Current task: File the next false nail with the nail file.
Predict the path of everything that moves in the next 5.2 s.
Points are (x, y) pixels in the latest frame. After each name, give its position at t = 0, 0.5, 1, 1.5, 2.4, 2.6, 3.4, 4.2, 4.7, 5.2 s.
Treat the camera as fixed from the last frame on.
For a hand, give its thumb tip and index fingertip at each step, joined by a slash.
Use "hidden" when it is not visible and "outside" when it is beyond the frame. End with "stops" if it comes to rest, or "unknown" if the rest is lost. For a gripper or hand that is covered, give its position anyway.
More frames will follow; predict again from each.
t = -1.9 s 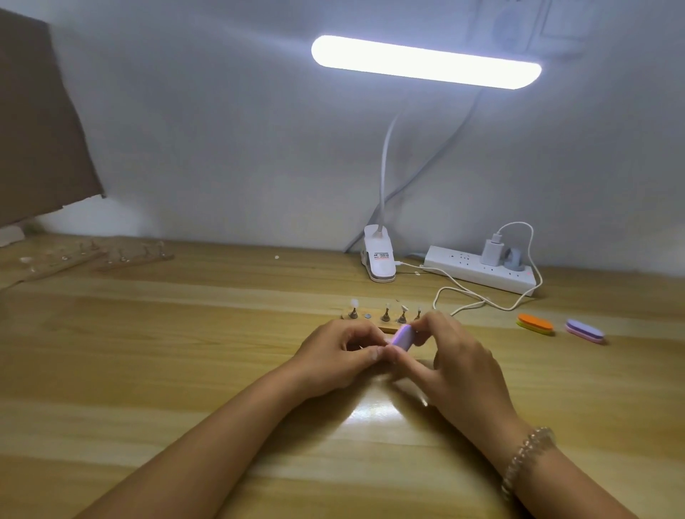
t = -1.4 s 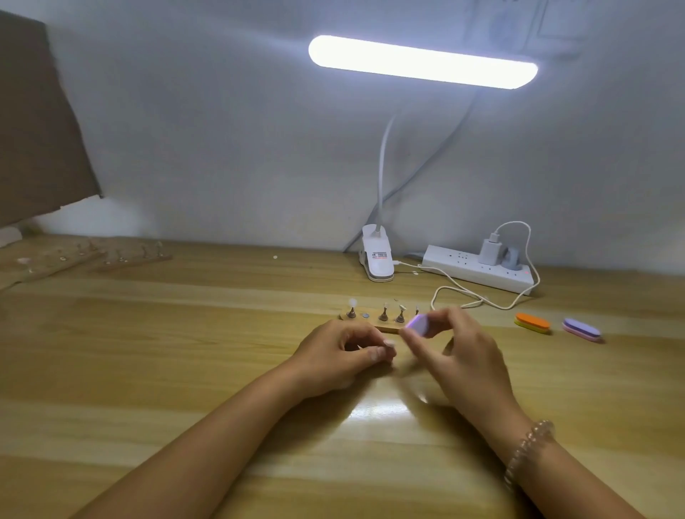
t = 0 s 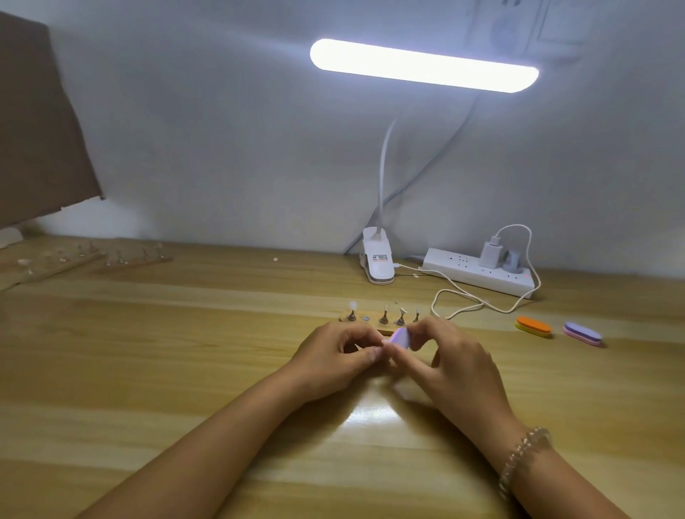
purple nail file block: (398, 339) (389, 346) (404, 336) (400, 342) (388, 360) (412, 330) (388, 350) (392, 343) (401, 338) (392, 345)
right hand: (385, 348)/(409, 344) (378, 357)/(400, 350) (396, 345)/(410, 343) (386, 356)/(406, 346) (376, 377)/(388, 354) (398, 346)/(414, 334) (377, 367)/(389, 344) (380, 360)/(393, 337) (388, 347)/(401, 334) (379, 357)/(399, 346)

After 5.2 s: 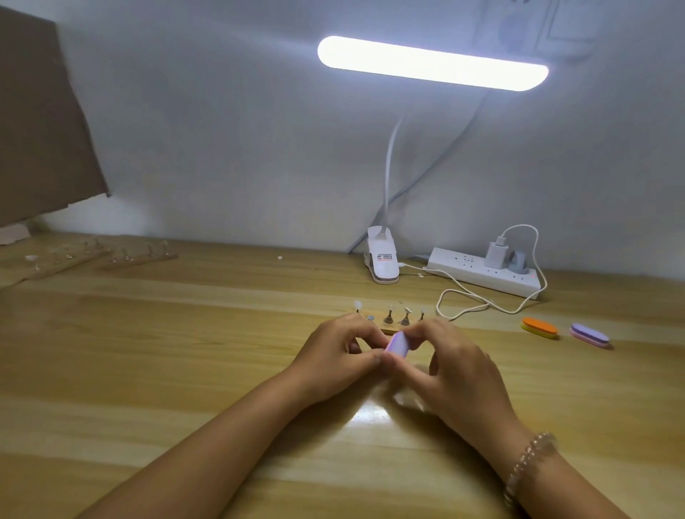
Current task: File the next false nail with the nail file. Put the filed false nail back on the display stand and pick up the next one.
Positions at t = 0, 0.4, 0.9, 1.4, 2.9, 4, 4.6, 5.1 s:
purple nail file block: (397, 345) (401, 342) (409, 335) (396, 342) (430, 341) (415, 348) (414, 348) (409, 338)
wooden nail display stand: (385, 324) (385, 324) (385, 324) (385, 324) (386, 337) (384, 339) (375, 318) (375, 318)
false nail on metal peg: (389, 345) (386, 348) (390, 338) hidden (366, 317) hidden (362, 304) (362, 304)
false nail on metal peg: (389, 314) (389, 314) (389, 314) (389, 314) (389, 314) (374, 324) (384, 355) (383, 335)
left hand: (383, 354)/(392, 352) (386, 351)/(395, 347) (383, 343)/(391, 346) (381, 344)/(392, 349) (364, 319)/(369, 317) (380, 330)/(376, 309) (386, 359)/(381, 352) (379, 343)/(382, 341)
right hand: (384, 357)/(405, 346) (386, 359)/(406, 344) (393, 349)/(411, 333) (384, 357)/(402, 343) (416, 342)/(435, 343) (401, 354)/(423, 352) (398, 353)/(419, 352) (400, 354)/(409, 330)

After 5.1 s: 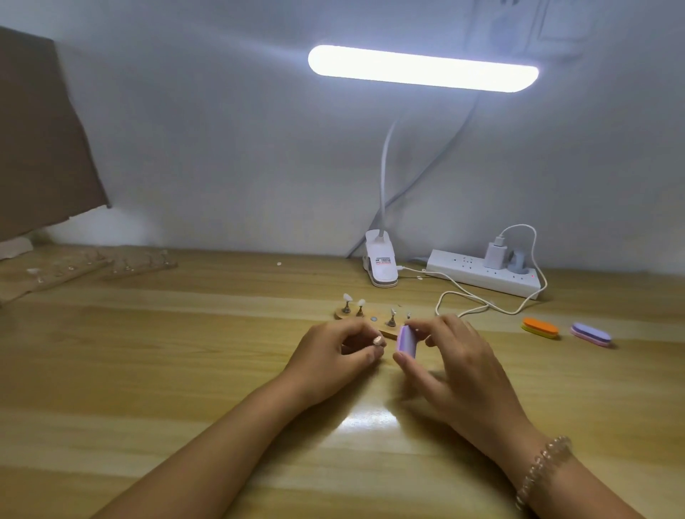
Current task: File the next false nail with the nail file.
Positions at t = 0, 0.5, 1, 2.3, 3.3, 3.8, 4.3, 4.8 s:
purple nail file block: (407, 341) (388, 356) (392, 356) (398, 344) (403, 345) (393, 347) (394, 349) (400, 349)
left hand: (378, 347)/(381, 345) (382, 355)/(399, 349) (384, 357)/(403, 351) (383, 355)/(396, 354) (395, 364)/(402, 362) (389, 359)/(396, 357) (385, 360)/(396, 358) (389, 364)/(395, 364)
right hand: (398, 358)/(407, 334) (379, 372)/(398, 354) (382, 370)/(403, 356) (385, 358)/(404, 345) (390, 350)/(402, 352) (384, 357)/(395, 348) (383, 360)/(400, 353) (384, 357)/(409, 354)

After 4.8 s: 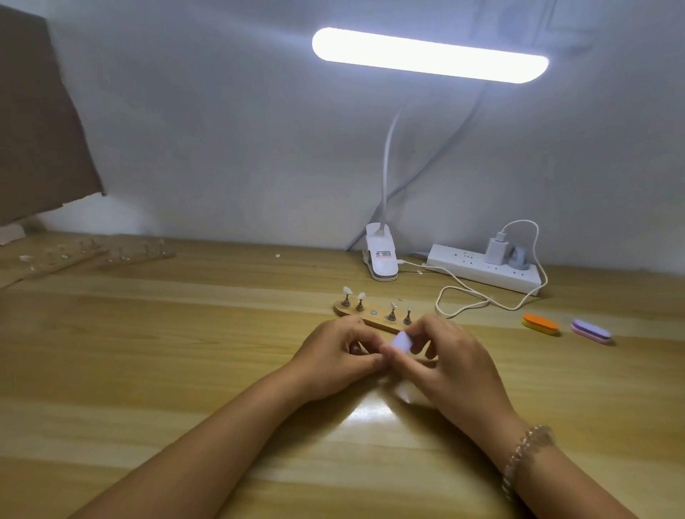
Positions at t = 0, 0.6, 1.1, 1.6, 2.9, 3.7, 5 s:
purple nail file block: (401, 342) (399, 336) (388, 347) (402, 334) (400, 344) (403, 335) (393, 345)
left hand: (389, 358)/(396, 358) (385, 349)/(396, 344) (380, 349)/(395, 348) (380, 340)/(397, 349) (383, 346)/(401, 347) (383, 342)/(397, 345) (386, 342)/(398, 341)
right hand: (385, 351)/(409, 348) (386, 347)/(398, 335) (377, 363)/(393, 343) (387, 350)/(403, 333) (391, 359)/(407, 345) (389, 346)/(410, 340) (381, 365)/(396, 336)

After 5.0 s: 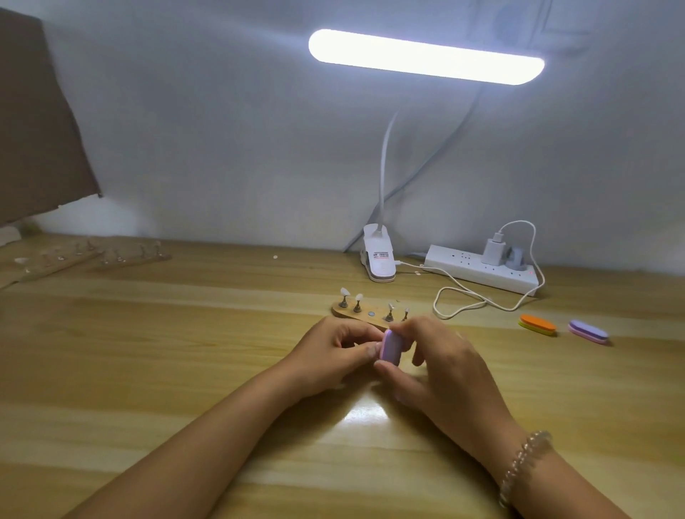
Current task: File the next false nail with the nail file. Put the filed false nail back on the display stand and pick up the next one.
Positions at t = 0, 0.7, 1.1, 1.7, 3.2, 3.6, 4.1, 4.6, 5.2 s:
purple nail file block: (391, 347) (391, 354) (393, 350) (397, 337) (381, 346) (412, 322) (415, 353) stops
wooden nail display stand: (371, 317) (371, 317) (371, 317) (371, 317) (371, 317) (371, 317) (371, 317) (370, 318) (382, 326)
false nail on metal peg: (358, 302) (358, 302) (358, 302) (358, 302) (358, 302) (358, 302) (358, 302) (358, 302) (370, 313)
false nail on metal peg: hidden hidden hidden (382, 351) hidden (381, 337) (388, 346) (396, 340) (394, 339)
false nail on metal peg: (390, 312) (390, 312) (390, 312) (390, 312) (390, 312) (390, 312) (390, 312) (390, 312) (405, 315)
left hand: (383, 343)/(396, 343) (376, 338)/(388, 345) (383, 344)/(394, 353) (381, 344)/(394, 352) (372, 346)/(388, 343) (384, 342)/(389, 339) (388, 352)/(385, 346) (369, 336)/(337, 287) (366, 326)/(348, 304)
right hand: (379, 367)/(393, 337) (383, 375)/(395, 358) (383, 372)/(392, 347) (386, 353)/(393, 327) (375, 363)/(375, 327) (406, 332)/(407, 321) (380, 359)/(394, 347) (391, 353)/(400, 339) (389, 351)/(399, 341)

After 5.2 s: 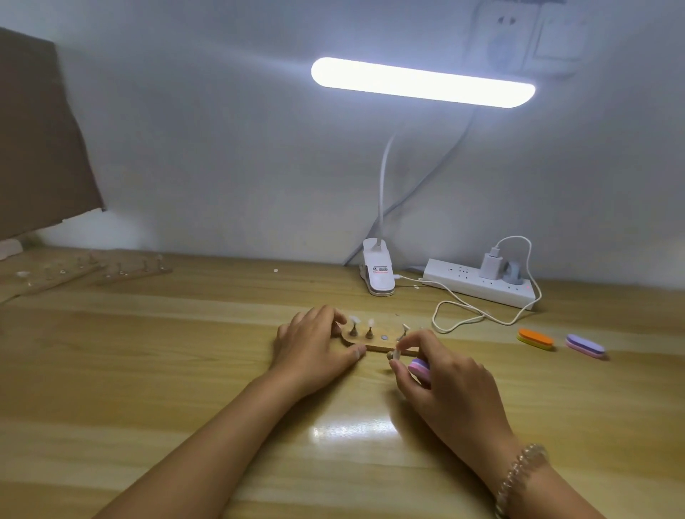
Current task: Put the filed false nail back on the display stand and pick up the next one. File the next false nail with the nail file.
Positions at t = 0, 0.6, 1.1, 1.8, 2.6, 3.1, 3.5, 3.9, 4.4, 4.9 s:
purple nail file block: (420, 370) (427, 364) (432, 358) (433, 360) (421, 363) (402, 350) (396, 356) (401, 354) (393, 365) (391, 367)
wooden nail display stand: (382, 340) (392, 354) (393, 352) (381, 345) (382, 338) stops
false nail on metal peg: (370, 327) (386, 347) (384, 346) (367, 334) (363, 327) stops
false nail on metal peg: (394, 354) (403, 347) (398, 348) (382, 335) (377, 328) stops
false nail on metal peg: (405, 330) (419, 346) (416, 346) (412, 351) (392, 354) (385, 359) (382, 358) hidden hidden hidden
left hand: (366, 341)/(348, 318) (373, 366)/(366, 337) (371, 364)/(363, 337) (359, 349)/(351, 332) (389, 363)/(395, 363) (384, 363)/(400, 362) (383, 356)/(395, 360) (382, 360)/(397, 361) (382, 361)/(395, 365) (381, 361)/(394, 366)
right hand: (389, 366)/(398, 356) (400, 361)/(407, 348) (414, 358)/(413, 328) (413, 357)/(414, 348) (387, 371)/(407, 351) (392, 367)/(394, 347) (391, 380)/(392, 340) (385, 367)/(409, 351) (381, 377)/(406, 361) (380, 379)/(403, 362)

